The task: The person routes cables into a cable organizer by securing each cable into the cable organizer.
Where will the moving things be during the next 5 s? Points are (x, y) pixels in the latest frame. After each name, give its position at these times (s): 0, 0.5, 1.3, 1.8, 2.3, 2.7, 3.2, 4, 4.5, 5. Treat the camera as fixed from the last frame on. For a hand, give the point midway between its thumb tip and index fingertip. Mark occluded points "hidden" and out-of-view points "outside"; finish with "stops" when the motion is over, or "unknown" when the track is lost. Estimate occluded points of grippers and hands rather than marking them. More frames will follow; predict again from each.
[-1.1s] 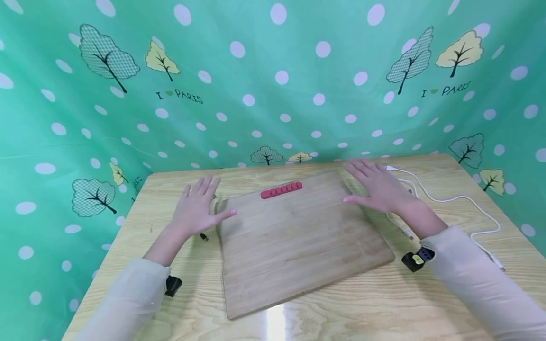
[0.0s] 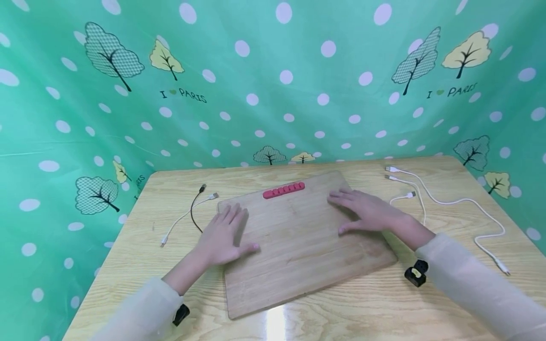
wooden board with red cable organizer: (297, 237) (297, 236) (300, 234) (300, 229) (304, 222) stops
left hand: (248, 227) (254, 240) (258, 237) (259, 230) (261, 222) (263, 219) (262, 217) (217, 186) (199, 187) (193, 193)
right hand: (332, 217) (332, 225) (336, 225) (337, 224) (338, 221) (339, 220) (340, 219) (330, 210) (314, 207) (297, 208)

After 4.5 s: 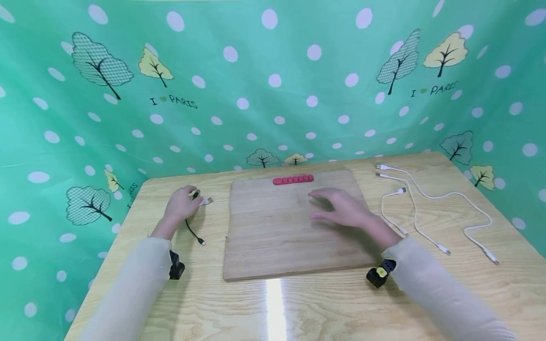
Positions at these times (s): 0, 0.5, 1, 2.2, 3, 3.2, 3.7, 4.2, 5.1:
short black USB cable: (187, 223) (186, 219) (186, 220) (194, 227) (193, 224) (197, 223) (203, 214) (218, 208) (243, 206)
left hand: (193, 192) (187, 198) (187, 202) (194, 205) (193, 199) (196, 196) (203, 186) (217, 181) (233, 176)
right hand: (308, 207) (291, 209) (274, 211) (231, 218) (212, 228) (207, 234) (203, 237) (213, 233) (241, 229)

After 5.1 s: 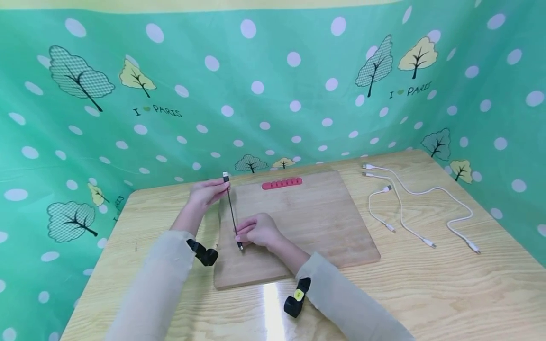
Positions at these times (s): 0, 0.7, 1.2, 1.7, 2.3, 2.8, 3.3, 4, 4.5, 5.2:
short black USB cable: (232, 212) (241, 198) (239, 198) (238, 199) (238, 198) (238, 197) (241, 197) (256, 199) (264, 197) (273, 197)
left hand: (221, 183) (225, 170) (224, 171) (224, 171) (226, 171) (227, 169) (229, 170) (245, 171) (255, 169) (264, 171)
right hand: (231, 236) (242, 237) (253, 217) (256, 209) (248, 213) (245, 214) (246, 216) (259, 218) (265, 218) (273, 216)

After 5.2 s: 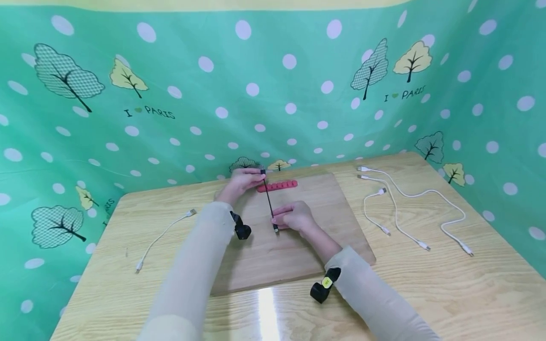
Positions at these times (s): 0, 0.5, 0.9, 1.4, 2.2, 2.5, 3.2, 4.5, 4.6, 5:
short black USB cable: (269, 200) (270, 199) (269, 199) (269, 199) (268, 210) stops
left hand: (259, 174) (263, 175) (263, 179) (264, 179) (263, 180) (261, 180) (244, 181) (195, 202) (193, 203) (187, 208)
right hand: (268, 219) (270, 221) (269, 222) (269, 221) (271, 226) (273, 220) (270, 210) (261, 214) (260, 214) (252, 217)

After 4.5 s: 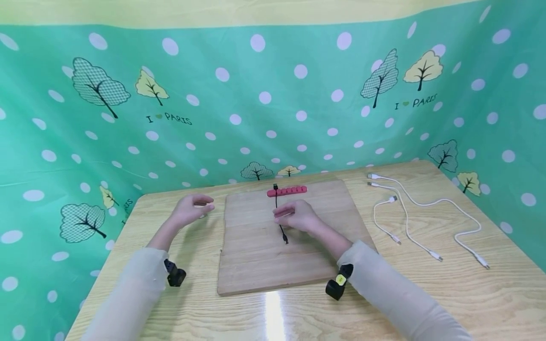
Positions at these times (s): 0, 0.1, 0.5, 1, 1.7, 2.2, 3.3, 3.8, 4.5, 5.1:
short white USB cable: hidden hidden hidden (200, 217) (200, 217) (197, 214) (194, 241) (204, 235) (216, 224) (235, 215)
left hand: (208, 204) (206, 205) (200, 210) (197, 215) (196, 218) (194, 214) (201, 207) (205, 203) (212, 194) (228, 183)
right hand: (271, 218) (270, 218) (262, 221) (254, 223) (245, 228) (238, 232) (222, 235) (213, 238) (208, 241) (227, 234)

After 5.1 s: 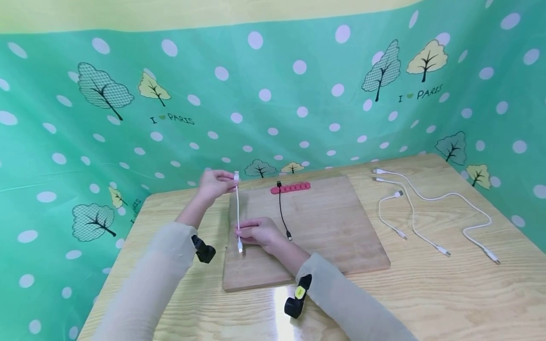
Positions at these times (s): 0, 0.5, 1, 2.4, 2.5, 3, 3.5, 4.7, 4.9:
short white USB cable: (238, 212) (250, 208) (267, 207) (284, 208) (284, 208) (286, 207) stops
left hand: (232, 181) (243, 179) (257, 176) (278, 178) (278, 178) stops
right hand: (231, 231) (245, 231) (265, 229) (283, 229) (282, 230) (284, 228) (288, 223) stops

